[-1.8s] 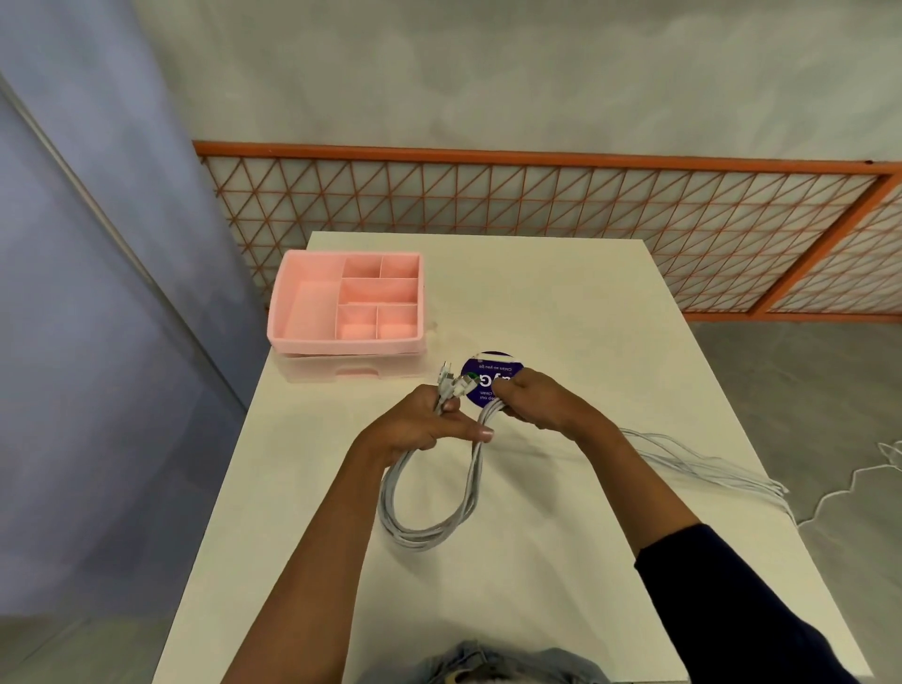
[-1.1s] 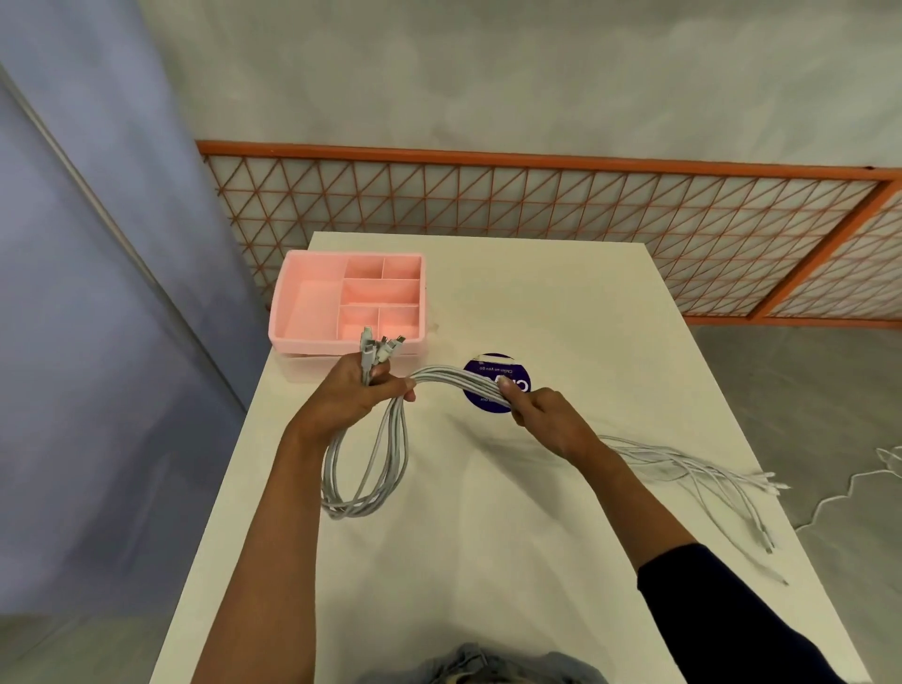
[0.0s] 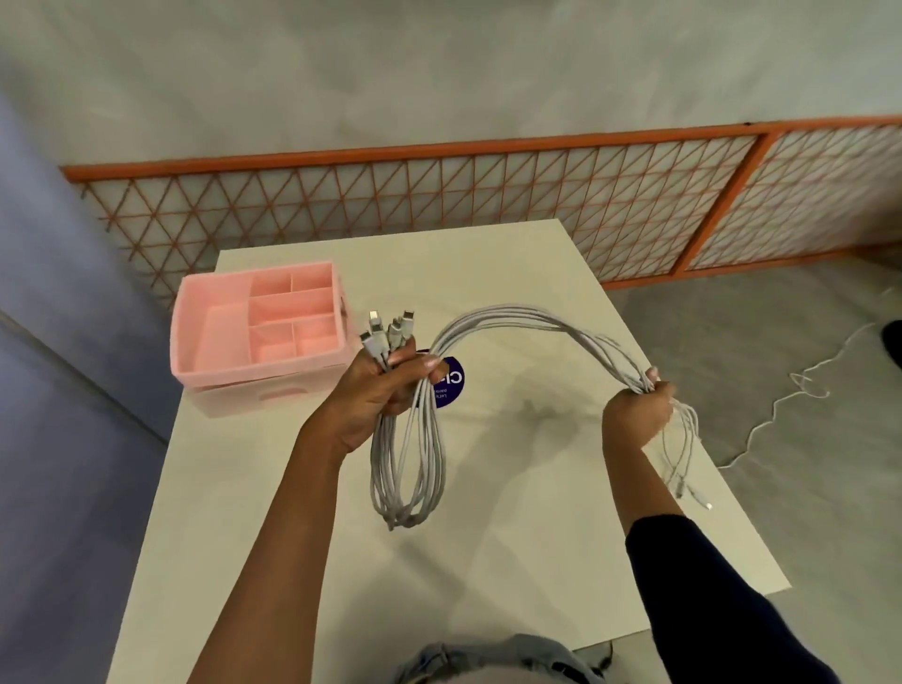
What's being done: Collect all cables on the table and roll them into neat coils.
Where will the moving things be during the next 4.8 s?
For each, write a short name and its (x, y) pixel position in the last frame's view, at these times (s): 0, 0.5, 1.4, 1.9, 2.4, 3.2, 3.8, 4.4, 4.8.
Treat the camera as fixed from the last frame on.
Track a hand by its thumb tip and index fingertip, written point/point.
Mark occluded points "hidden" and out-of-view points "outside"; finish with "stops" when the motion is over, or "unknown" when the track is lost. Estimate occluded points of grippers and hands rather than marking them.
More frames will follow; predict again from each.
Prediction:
bundle of gray cables: (451, 336) (423, 301) (357, 411) (402, 396) (372, 336) (371, 361) (369, 372) (417, 430) (382, 449)
left hand: (431, 359)/(395, 359) (404, 344)/(372, 348) (338, 367)/(322, 382) (199, 354)/(224, 399) (195, 296)/(234, 327) (230, 304)/(285, 367) (284, 347)/(340, 344) (404, 332)/(384, 362) (379, 331)/(358, 385)
right hand: (649, 387)/(651, 385) (635, 353)/(636, 361) (338, 435)/(350, 453) (428, 332)/(431, 352) (303, 378)/(320, 378) (383, 321)/(400, 356) (397, 284)/(407, 315) (406, 293)/(450, 338) (425, 250)/(453, 314)

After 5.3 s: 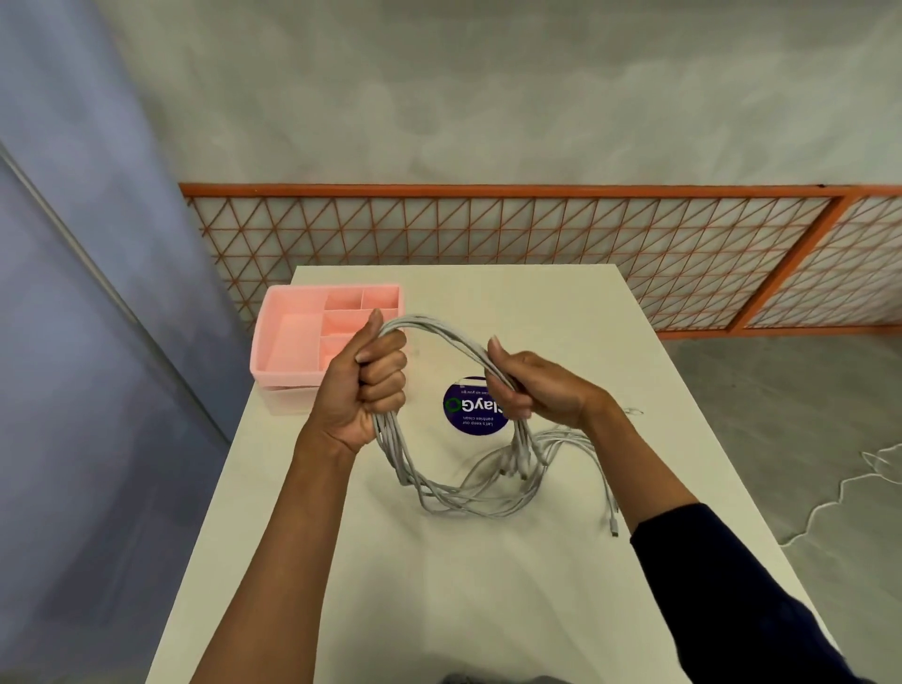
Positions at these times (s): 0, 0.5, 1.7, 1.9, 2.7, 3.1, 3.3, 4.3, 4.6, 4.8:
bundle of gray cables: (437, 494) (420, 490) (426, 510) (425, 509) (402, 503) (431, 483) (429, 488) (438, 455) (415, 455) (426, 448)
right hand: (487, 339)/(516, 395) (501, 336)/(516, 360) (483, 357)/(504, 408) (480, 366)/(501, 415) (529, 291)/(544, 327) (520, 315)/(523, 361) (497, 331)/(499, 376) (489, 359)/(460, 354) (447, 342)/(440, 357) (442, 329)/(430, 345)

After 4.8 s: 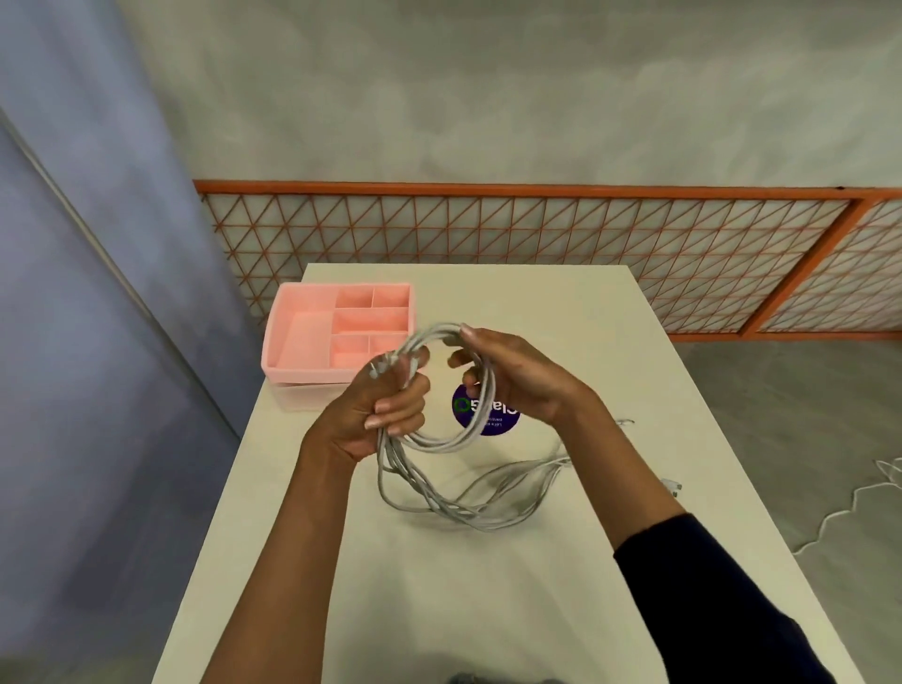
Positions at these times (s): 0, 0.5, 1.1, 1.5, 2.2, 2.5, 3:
bundle of gray cables: (437, 448) (445, 442) (457, 457) (453, 430) (409, 404) (406, 403) (417, 392)
left hand: (426, 357)/(430, 368) (455, 365)/(462, 370) (457, 348)/(440, 381) (420, 311)/(427, 354) (342, 278)/(366, 318) (334, 283)/(358, 325) (322, 285)/(341, 328)
right hand: (455, 329)/(442, 345) (456, 302)/(485, 336) (472, 311)/(469, 367) (453, 321)/(469, 343) (407, 433)/(417, 457) (408, 424)/(432, 454) (428, 409)/(453, 409)

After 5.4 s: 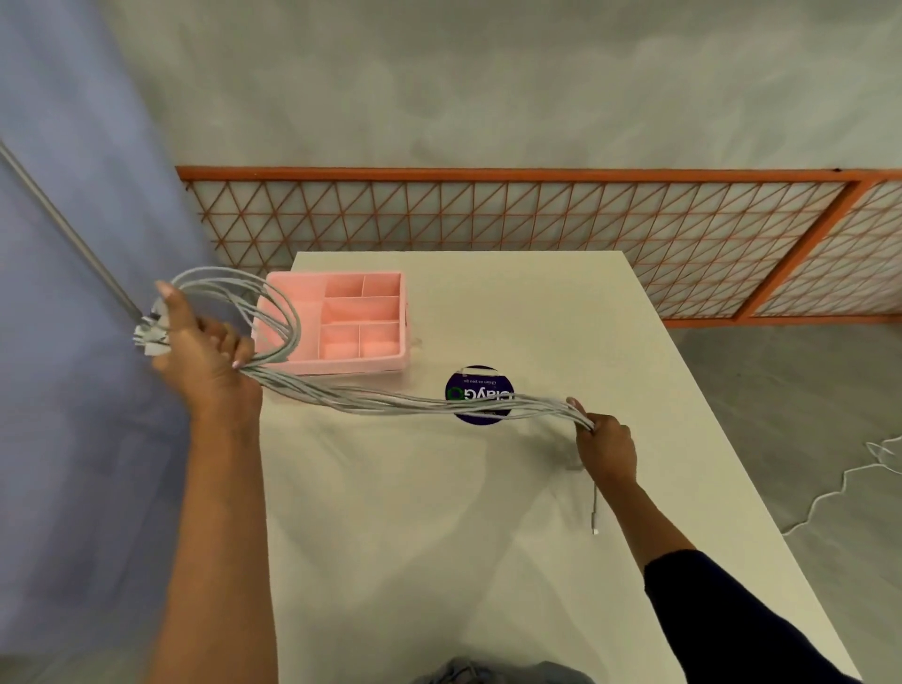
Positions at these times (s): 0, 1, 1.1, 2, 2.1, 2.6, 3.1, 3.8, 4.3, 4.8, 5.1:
bundle of gray cables: (324, 394) (342, 468) (342, 455) (344, 406) (360, 405) (413, 382) (461, 419) (469, 422) (473, 423) (487, 431) (491, 431)
left hand: (166, 283)/(196, 333) (338, 309)/(334, 341) (330, 309)/(327, 342) (220, 292)/(247, 334) (240, 278)/(268, 320) (321, 262)/(344, 307) (386, 302)/(392, 352) (429, 328)/(432, 371) (409, 317)/(402, 359) (475, 385)/(450, 393) (478, 397)/(458, 403)
right hand: (575, 416)/(576, 441) (500, 445)/(512, 450) (501, 444)/(513, 446) (560, 477)/(546, 460) (528, 486)/(520, 432) (415, 397)/(420, 423) (490, 387)/(493, 389) (490, 374)/(502, 368) (556, 331)/(544, 331) (522, 327)/(514, 323) (505, 320)/(509, 324)

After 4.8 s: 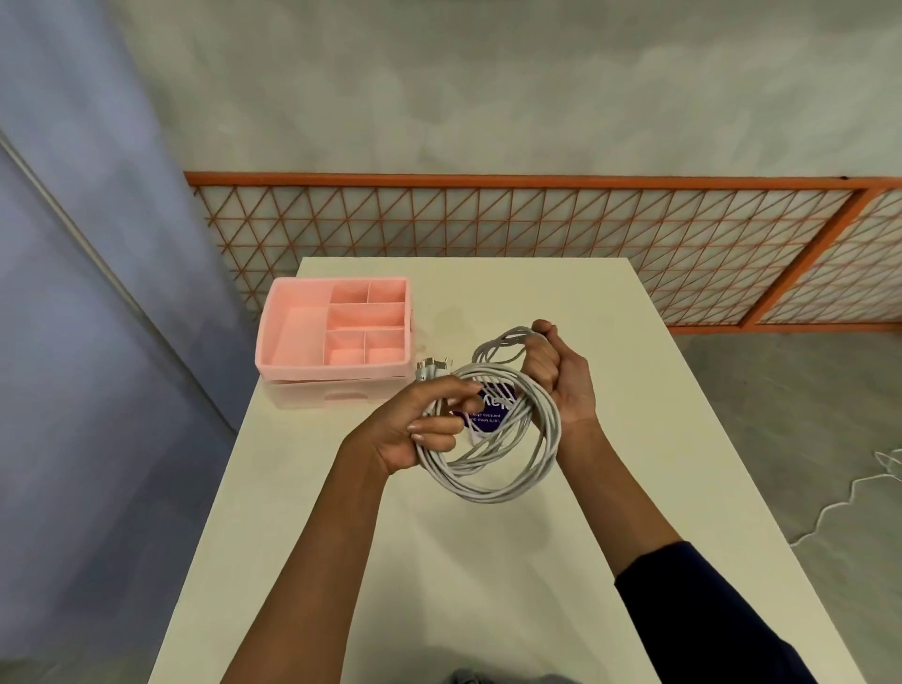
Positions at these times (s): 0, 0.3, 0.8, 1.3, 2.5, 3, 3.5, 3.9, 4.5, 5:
bundle of gray cables: (493, 440) (497, 440) (488, 439) (478, 425) (460, 387) (454, 394) (448, 396) (454, 426) (453, 417) (464, 430)
left hand: (481, 394)/(457, 402) (485, 407)/(465, 412) (489, 401)/(486, 419) (468, 385)/(470, 400) (409, 347)/(408, 374) (403, 355)/(399, 384) (380, 372)/(378, 397) (401, 393)/(397, 420) (391, 428)/(387, 441) (423, 421)/(419, 437)
right hand: (528, 336)/(521, 331) (512, 329)/(516, 333) (513, 349)/(492, 360) (496, 373)/(498, 382) (460, 418)/(452, 402) (490, 313)/(457, 345) (527, 284)/(469, 307) (512, 289)/(469, 326) (498, 309)/(489, 346) (495, 325)/(491, 372)

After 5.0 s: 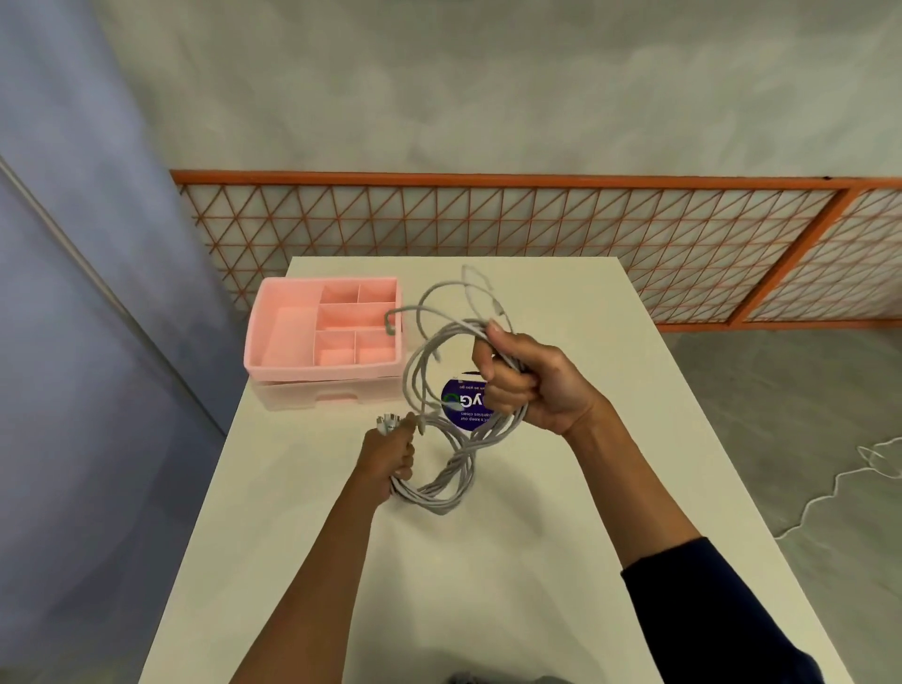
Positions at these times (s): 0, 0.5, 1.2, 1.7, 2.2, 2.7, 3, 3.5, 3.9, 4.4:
bundle of gray cables: (454, 430) (424, 401) (431, 350) (445, 416) (435, 440) (436, 515) (439, 531) (445, 536) (443, 520) (447, 542)
left hand: (414, 421)/(410, 438) (286, 370)/(299, 393) (351, 260)/(361, 298) (367, 336)/(362, 363) (366, 342)/(372, 368) (375, 377)/(368, 410) (382, 412)/(370, 438) (392, 402)/(377, 434) (377, 383)/(363, 416) (390, 400)/(374, 433)
right hand: (483, 326)/(479, 373) (551, 357)/(568, 405) (513, 323)/(475, 339) (576, 362)/(566, 389) (599, 381)/(583, 407) (566, 379)/(567, 416) (582, 437)/(592, 449) (559, 429)/(566, 454) (550, 445)/(544, 453) (561, 466)/(560, 477)

